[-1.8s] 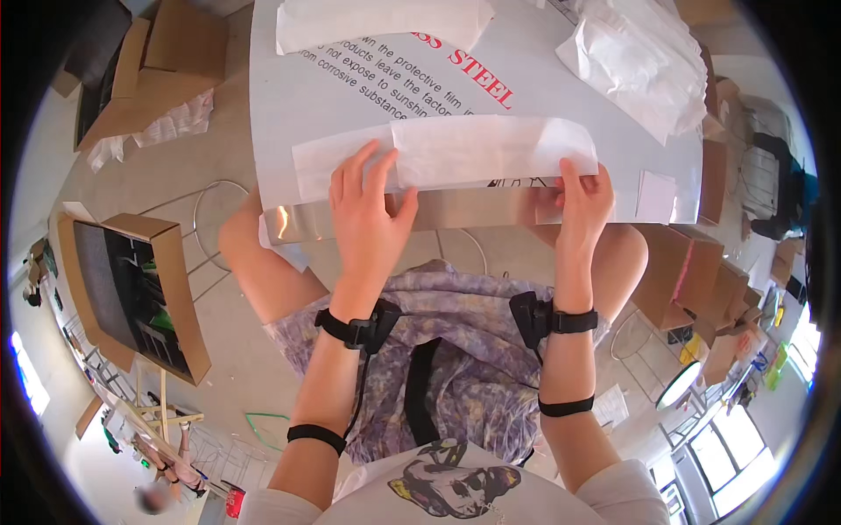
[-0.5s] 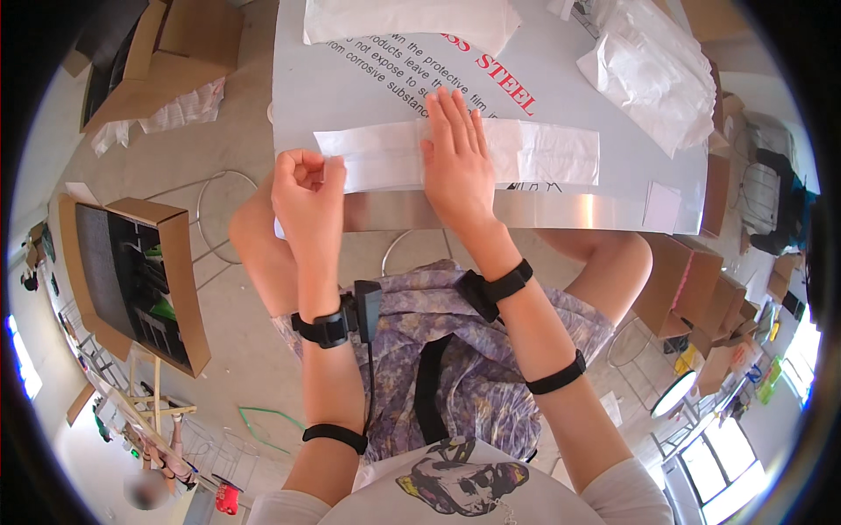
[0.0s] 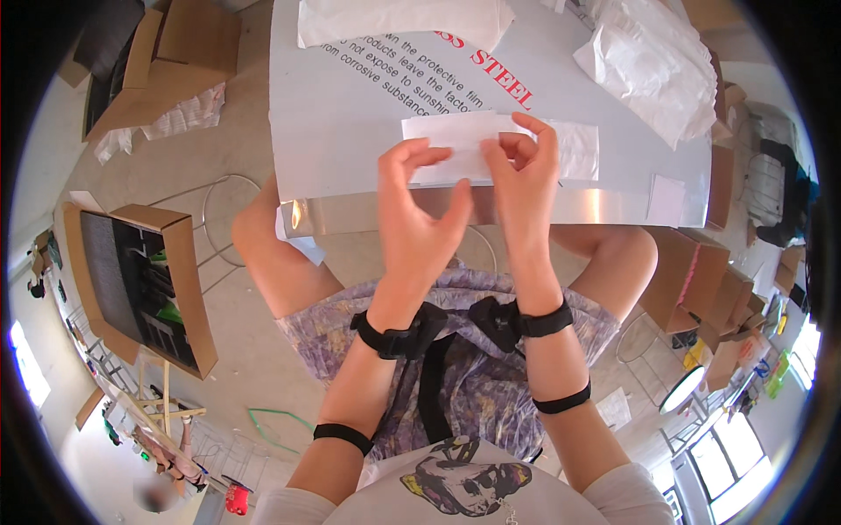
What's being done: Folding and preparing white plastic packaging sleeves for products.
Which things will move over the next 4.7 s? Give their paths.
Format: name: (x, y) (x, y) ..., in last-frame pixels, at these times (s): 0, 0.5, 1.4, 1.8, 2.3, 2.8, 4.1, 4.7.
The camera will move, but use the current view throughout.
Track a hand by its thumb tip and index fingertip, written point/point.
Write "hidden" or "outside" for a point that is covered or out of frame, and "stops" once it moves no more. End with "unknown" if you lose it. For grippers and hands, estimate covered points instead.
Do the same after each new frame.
white plastic sleeve: (405, 14) (405, 14) (405, 14) (405, 14) (405, 14) (397, 2) (411, 24) (375, 10)
left hand: (459, 184)/(427, 146) (426, 170)/(398, 131) (421, 163)/(388, 123) (469, 179)/(445, 126) (440, 169)/(399, 118) (304, 47)/(297, 36) (325, 50)/(317, 53) (297, 40)/(299, 33)
right hand: (484, 143)/(510, 122) (504, 148)/(528, 121) (512, 146)/(544, 112) (522, 123)/(495, 104) (515, 114)/(489, 99) (546, 200)/(523, 180) (538, 181)/(532, 162) (483, 147)/(474, 135)

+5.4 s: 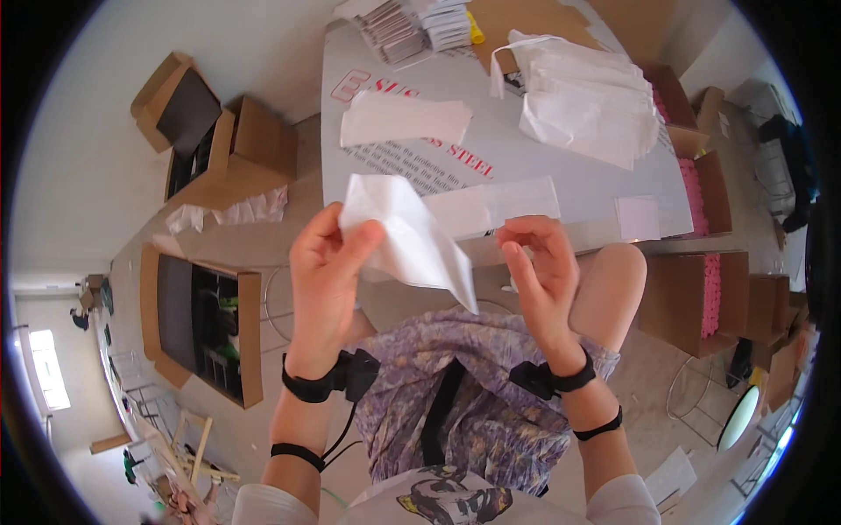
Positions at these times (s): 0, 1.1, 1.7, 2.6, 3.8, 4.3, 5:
white plastic sleeve: hidden (449, 261) (587, 303) (393, 303) (398, 276) (423, 225) (380, 222)
white plastic sleeve: (407, 239) (364, 257) (422, 92) (399, 136) stops
left hand: (371, 222)/(371, 206) (362, 260)/(371, 240) (361, 76)/(376, 77) (407, 355)/(391, 322) (317, 292)/(338, 272) (344, 239)/(339, 235) (434, 226)/(432, 215)
right hand: (502, 249)/(508, 223) (475, 261)/(459, 241) (625, 296)/(617, 275) (411, 355)/(389, 313) (468, 238)/(469, 231) (484, 217)/(496, 199) (453, 222)/(449, 209)

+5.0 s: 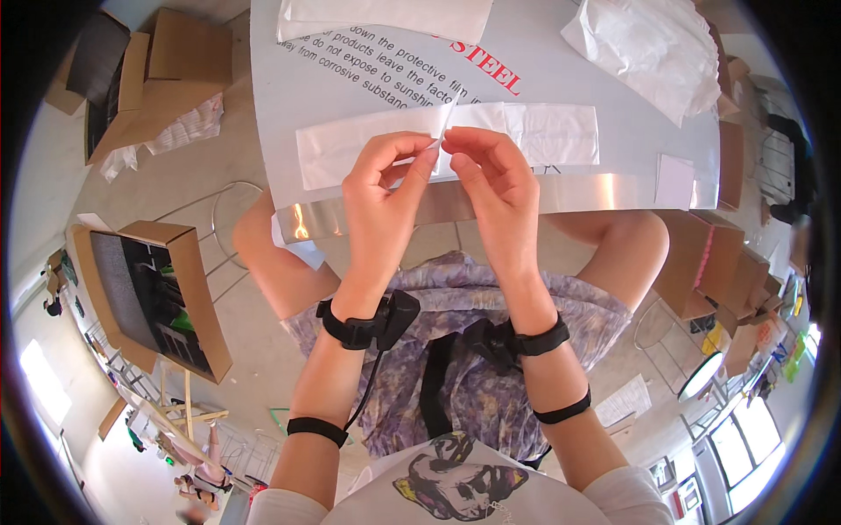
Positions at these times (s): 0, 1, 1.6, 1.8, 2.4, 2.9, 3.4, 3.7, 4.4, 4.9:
white plastic sleeve: (344, 152) (331, 149) (327, 151) (322, 151) (322, 151) (323, 151) (474, 157) (471, 147) (459, 146) (443, 143)
white plastic sleeve: (447, 115) (445, 117) (436, 109) (429, 112) (428, 117) (436, 115) (407, 142) (402, 138) (399, 142) (387, 149)
left hand: (430, 156)/(427, 139) (423, 155)/(414, 126) (418, 158)/(408, 116) (418, 156)/(404, 113) (425, 157)/(410, 111) (419, 159)/(414, 111) (361, 158)/(347, 136) (352, 157)/(340, 135) (322, 155)/(310, 160) (308, 166)/(295, 166)
right hand: (463, 156)/(457, 133) (443, 163)/(442, 134) (444, 162)/(440, 140) (435, 164)/(432, 139) (442, 156)/(443, 147) (455, 153)/(454, 150) (511, 150)/(501, 149) (508, 154)/(512, 145) (511, 152)/(515, 142) (496, 141)/(527, 108)

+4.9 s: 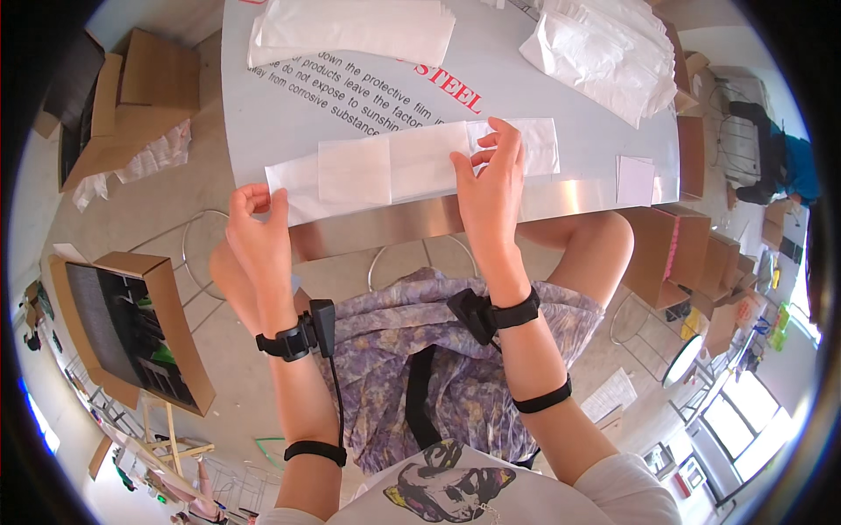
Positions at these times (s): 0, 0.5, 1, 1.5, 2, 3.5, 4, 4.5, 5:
white plastic sleeve: (535, 144) (535, 144) (535, 144) (526, 150) (500, 139) (422, 162) (378, 171) stops
white plastic sleeve: (355, 172) (354, 172) (344, 167) (344, 167) (344, 167) (344, 167) (348, 178) (308, 185) (283, 195)
left hand: (281, 192)/(268, 193) (285, 194)/(267, 192) (477, 208)/(467, 150) (484, 204)/(458, 140) (449, 167)/(434, 140) (382, 163)/(369, 168) (329, 173)/(309, 167) (266, 190)/(261, 195) (246, 191)/(236, 185)
right hand: (460, 159)/(489, 125) (464, 160)/(493, 124) (552, 155)/(566, 156) (548, 154)/(555, 156) (484, 162)/(512, 141) (511, 133)/(494, 98) (403, 115)/(418, 76) (386, 117)/(416, 78) (389, 131)/(425, 79)

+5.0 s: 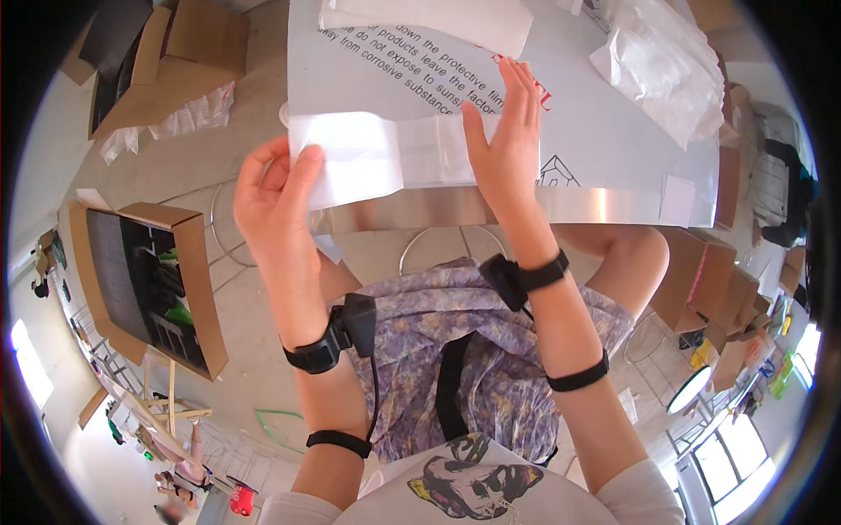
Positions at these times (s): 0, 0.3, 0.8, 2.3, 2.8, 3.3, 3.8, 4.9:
white plastic sleeve: (417, 152) (417, 152) (417, 152) (425, 147) (428, 148) (427, 153) (423, 148) (392, 151)
white plastic sleeve: (348, 157) (423, 142) (528, 142) (557, 150) (546, 149) stops
left hand: (312, 146)/(297, 139) (416, 139)/(380, 106) (418, 192)/(411, 144) (407, 180)/(398, 141) (406, 138)/(418, 112) (414, 129)/(417, 122) (384, 124)/(380, 117) (331, 173)/(324, 146)
right hand: (461, 112)/(504, 67) (406, 176)/(445, 116) (583, 136)/(561, 120) (465, 109)/(499, 66) (444, 107)/(461, 69) stops

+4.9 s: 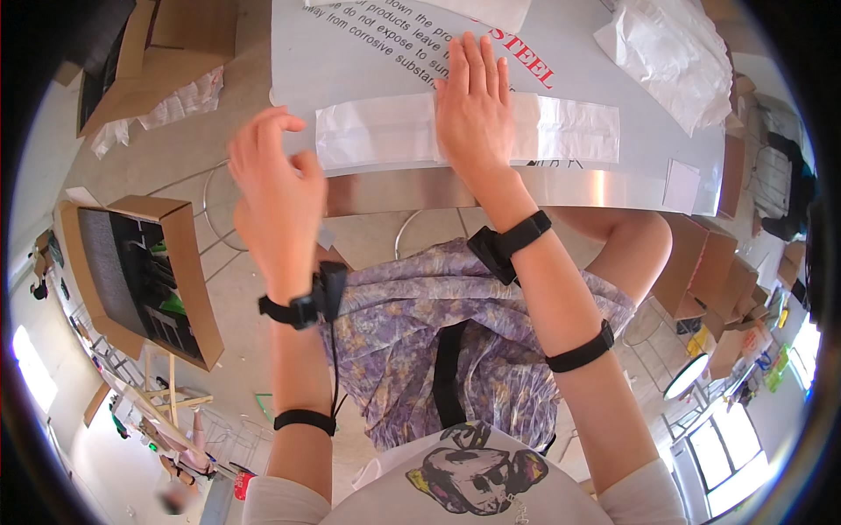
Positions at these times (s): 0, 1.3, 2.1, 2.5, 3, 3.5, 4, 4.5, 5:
white plastic sleeve: (384, 130) (381, 132) (406, 127) (476, 123) (482, 125) (484, 127) (501, 126) (474, 123) (479, 114)
left hand: (321, 154)/(312, 126) (322, 146)/(295, 136) (387, 139)/(349, 118) (426, 152)/(402, 113) (439, 145)/(408, 104) (435, 141)/(402, 98) (475, 153)/(475, 99) (483, 153)/(439, 95) (438, 148)/(376, 90)
right hand: (436, 82)/(456, 45) (466, 123)/(461, 85) (450, 141)/(478, 94) (516, 126)/(551, 96) (533, 135)/(570, 102) (528, 139)/(570, 104) (527, 112)/(544, 83) (540, 101)/(518, 81) (603, 120)/(572, 86)

